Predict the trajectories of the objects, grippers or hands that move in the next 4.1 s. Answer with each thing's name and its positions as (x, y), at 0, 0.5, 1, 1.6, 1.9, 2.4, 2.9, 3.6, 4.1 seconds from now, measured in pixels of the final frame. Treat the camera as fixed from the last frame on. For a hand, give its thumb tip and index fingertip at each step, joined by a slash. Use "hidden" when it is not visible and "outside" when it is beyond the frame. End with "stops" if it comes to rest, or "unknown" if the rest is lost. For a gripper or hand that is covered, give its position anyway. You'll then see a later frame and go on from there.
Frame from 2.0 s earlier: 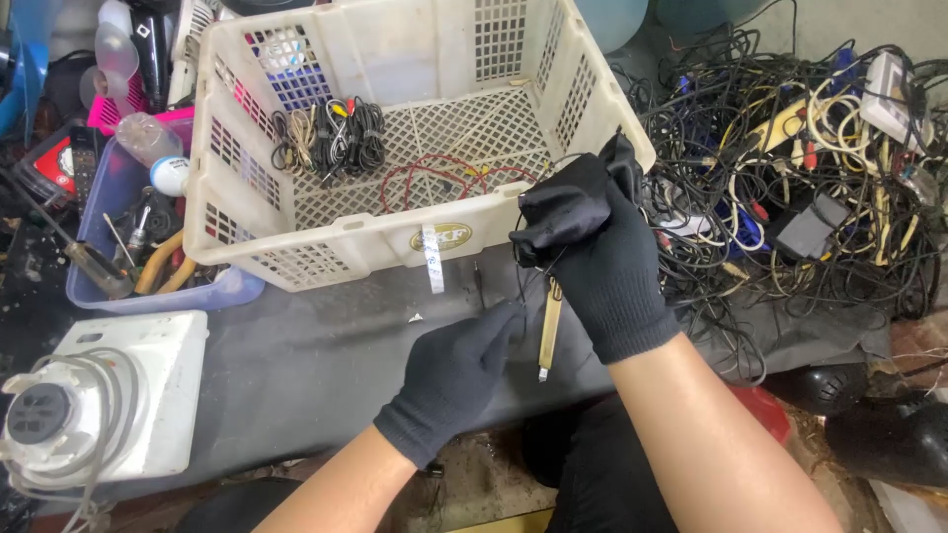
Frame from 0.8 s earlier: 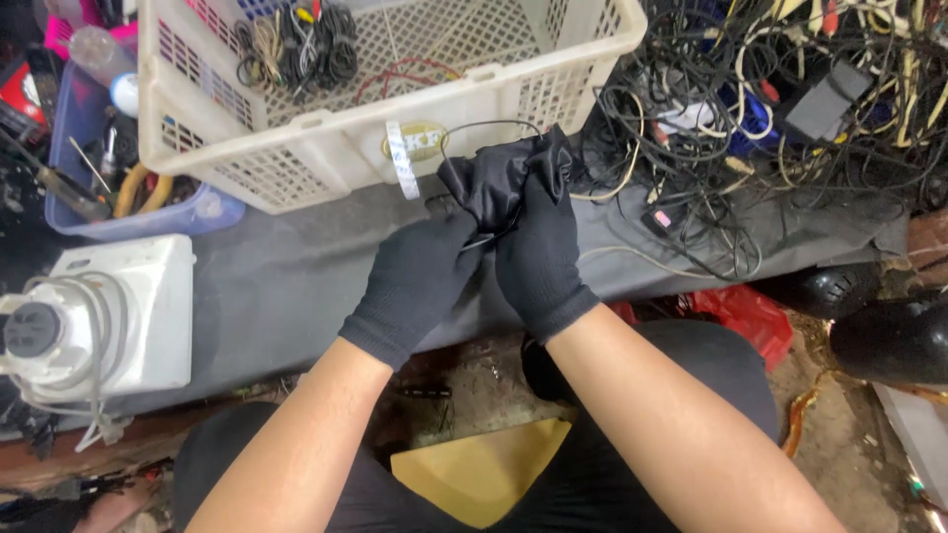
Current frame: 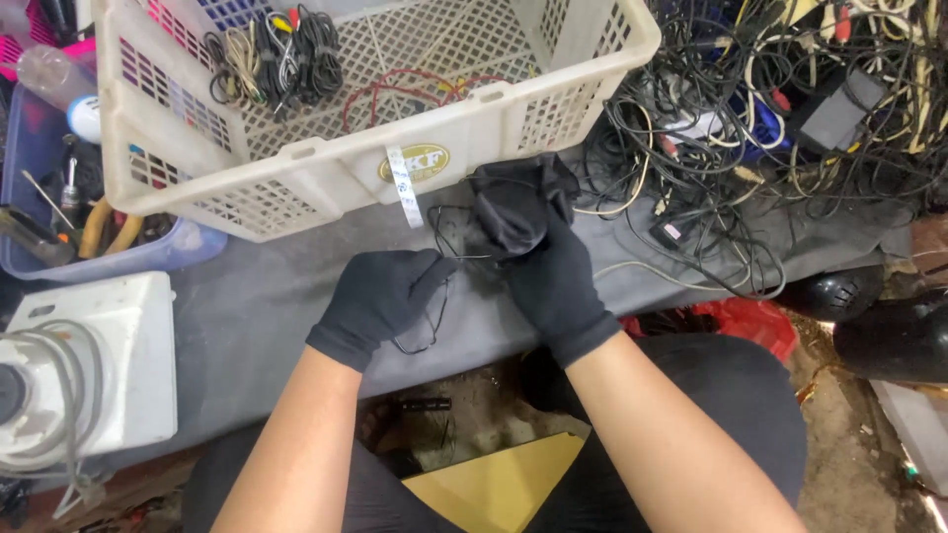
black cloth: (518, 200) (521, 194) (562, 181) (566, 185) (545, 188) (529, 204) (578, 181) (521, 205) (518, 207)
thin black cable: (444, 274) (427, 268) (404, 284) (337, 276) (331, 274) (309, 361) (438, 252) (311, 309) (335, 311)
left hand: (448, 263)/(429, 281) (419, 273)/(406, 284) (397, 273)/(383, 266) (316, 257)/(303, 233) (455, 299)/(418, 229) (487, 290)/(488, 253) (411, 257)/(420, 251) (499, 272)/(452, 217) (479, 254)/(505, 267)
right hand: (492, 242)/(521, 206) (505, 217)/(540, 179) (543, 212)/(581, 178) (545, 200)/(579, 176) (541, 195)/(554, 196) (515, 209)/(535, 198) (552, 185)/(557, 184) (516, 222)/(532, 201) (510, 222)/(525, 217)

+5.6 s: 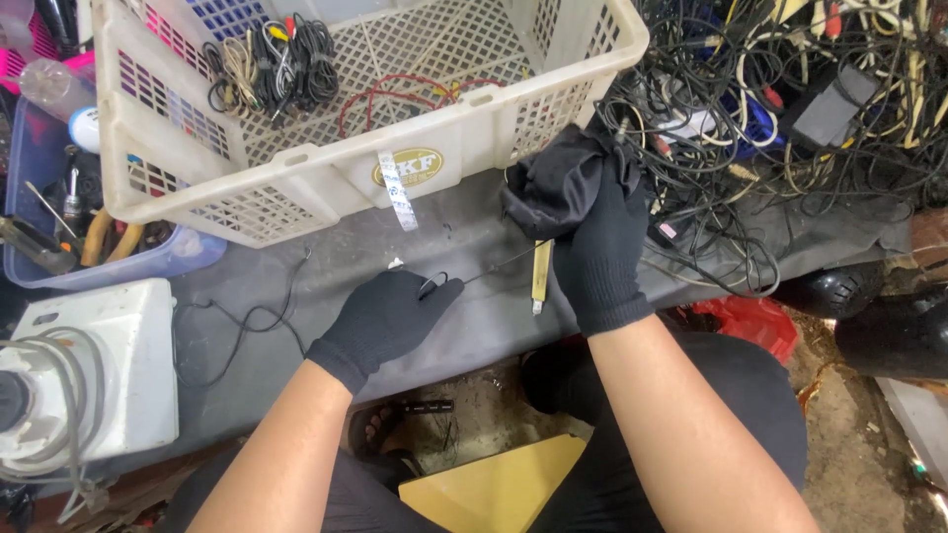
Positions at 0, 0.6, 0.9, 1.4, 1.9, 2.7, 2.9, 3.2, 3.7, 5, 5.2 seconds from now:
black cloth: (560, 181) (553, 195) (552, 200) (543, 210) (524, 202) (519, 188) (556, 178) (529, 211) (514, 209) (506, 228) (506, 232)
thin black cable: (289, 323) (286, 325) (288, 325) (297, 323) (333, 341) stops
left hand: (453, 278)/(420, 326) (442, 275)/(416, 322) (446, 276)/(418, 323) (464, 280)/(457, 269) (504, 273)/(500, 273) (485, 246)/(485, 242) (474, 249)/(484, 229) (469, 240)/(477, 227) (489, 237)/(483, 227) (471, 239)/(472, 230) (478, 240)/(476, 229)
right hand: (598, 154)/(613, 135) (603, 150)/(596, 141) (600, 135)/(584, 135) (582, 139)/(571, 142) (567, 151)/(565, 142) (582, 154)/(582, 146) (613, 151)/(607, 141) (520, 170)/(527, 163) (503, 203)/(507, 186) (491, 208)/(492, 197) (496, 228)/(490, 221)

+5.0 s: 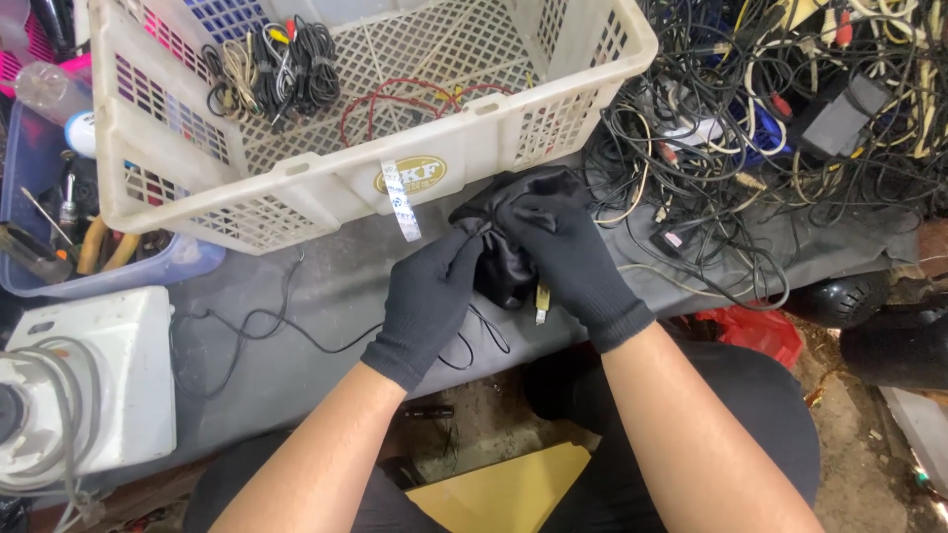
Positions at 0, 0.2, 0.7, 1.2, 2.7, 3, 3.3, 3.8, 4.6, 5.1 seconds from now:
black cloth: (511, 237) (511, 240) (503, 243) (534, 216) (518, 225) (515, 223) (511, 221) (512, 237) (513, 241) (486, 216)
thin black cable: (329, 349) (329, 350) (314, 353) (323, 363) (322, 364) (323, 365) (317, 368) stops
left hand: (475, 247)/(476, 237) (482, 248)/(480, 237) (474, 233)/(462, 266) (487, 235)/(487, 226) (486, 245)/(488, 233) (488, 254)/(488, 231) (480, 246)/(492, 246) (485, 248)/(487, 225) (471, 244)/(466, 229) (462, 235)/(462, 230)
right hand: (496, 217)/(497, 205) (501, 236)/(494, 229) (501, 221)/(502, 216) (562, 188)/(566, 173) (481, 215)/(493, 247) (480, 211)/(491, 235) (490, 222)/(502, 218) (491, 208)/(502, 214) (536, 180)/(531, 187) (464, 227)/(462, 209)

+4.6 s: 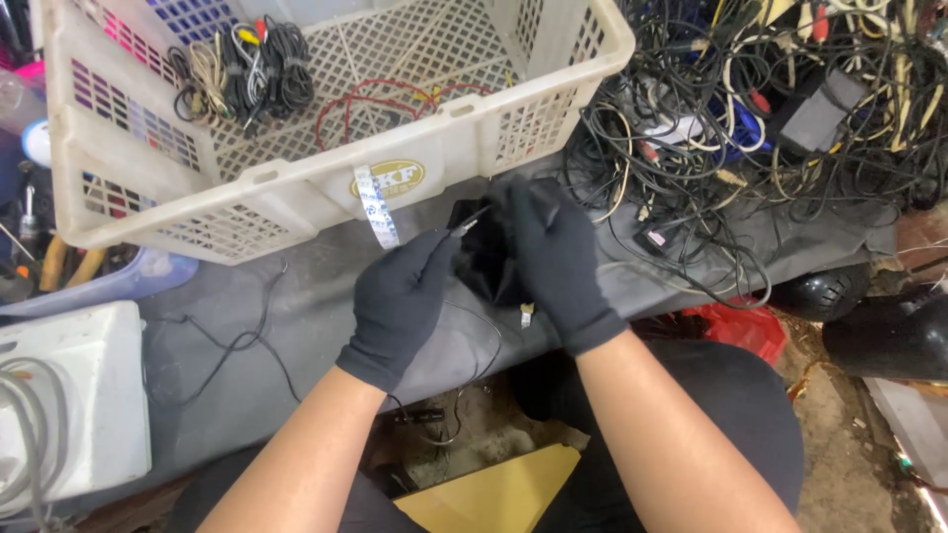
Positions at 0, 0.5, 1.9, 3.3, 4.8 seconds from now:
black cloth: (496, 244) (467, 220) (464, 229) (488, 214) (489, 225)
left hand: (453, 248)/(447, 232) (443, 239)/(444, 234) (452, 239)/(459, 242) (480, 255)/(486, 271) (458, 264)/(467, 274)
right hand: (517, 181)/(513, 188) (444, 232)/(443, 213) (455, 198)/(459, 185) (531, 189)/(515, 184) (471, 234)/(482, 229)

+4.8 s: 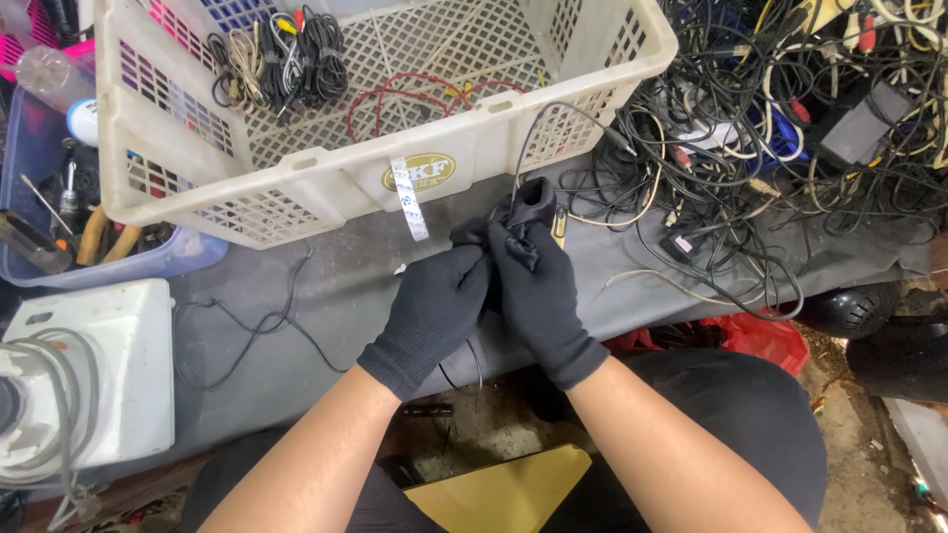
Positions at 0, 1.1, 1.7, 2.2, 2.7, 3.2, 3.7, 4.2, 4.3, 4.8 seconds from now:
black cloth: (514, 225) (525, 225) (518, 242) (526, 236) (535, 231) (537, 176) (547, 144) (572, 133) (584, 129) (562, 129)
thin black cable: (329, 363) (336, 329) (340, 326) (332, 314) (442, 325) (362, 216) (365, 225) (380, 249) (376, 247) (362, 242)
left hand: (482, 262)/(490, 273) (494, 249)/(480, 247) (508, 243)/(506, 232) (481, 263)/(501, 280) (253, 249)/(310, 285) (78, 224)/(143, 209) (91, 237)/(141, 257) (219, 324)/(244, 363) (199, 339)/(226, 346) (237, 303)/(203, 264)
right hand: (496, 233)/(506, 229) (511, 211)/(519, 205) (485, 279)/(487, 243) (490, 253)/(483, 231) (554, 226)/(537, 201) (545, 182)/(514, 158) (572, 139)/(535, 101) (567, 122)/(531, 120) (594, 149)/(555, 122) (550, 128)/(534, 118)

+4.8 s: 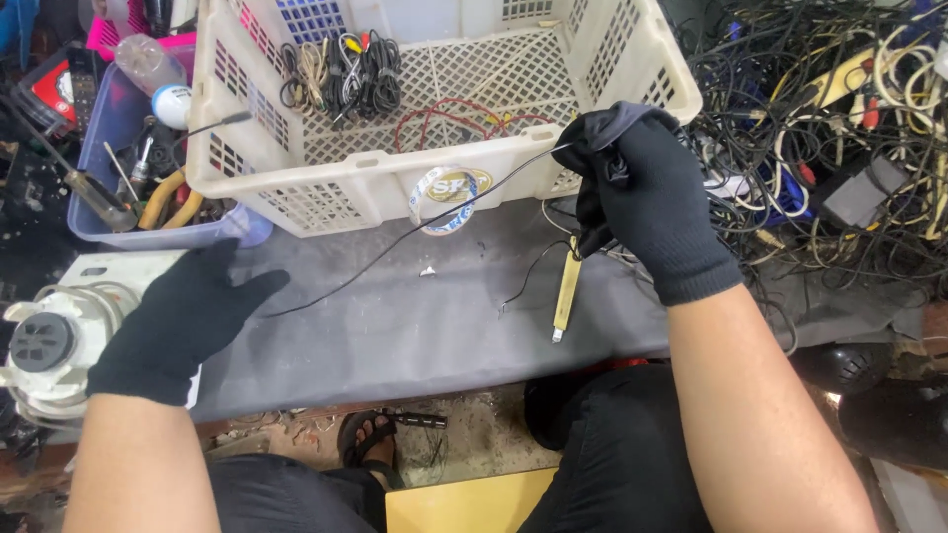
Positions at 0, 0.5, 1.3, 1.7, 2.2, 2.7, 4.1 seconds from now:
black cloth: (597, 160) (525, 167) (565, 165) (601, 156) (590, 170) (575, 175) (462, 250)
thin black cable: (407, 237) (268, 299) (469, 206) (465, 196) (428, 187) (404, 183) (280, 259)
left hand: (286, 277)/(258, 240) (434, 236)/(408, 184) (414, 223)/(350, 290) (362, 241)/(349, 249) (294, 191)/(278, 207) (252, 166)/(236, 230) (332, 193)/(402, 241)
right hand: (587, 158)/(574, 147) (535, 206)/(497, 187) (559, 193)/(564, 185) (599, 170)/(577, 156) (620, 198)/(592, 175) (554, 207)/(553, 165) (471, 260)/(475, 250)

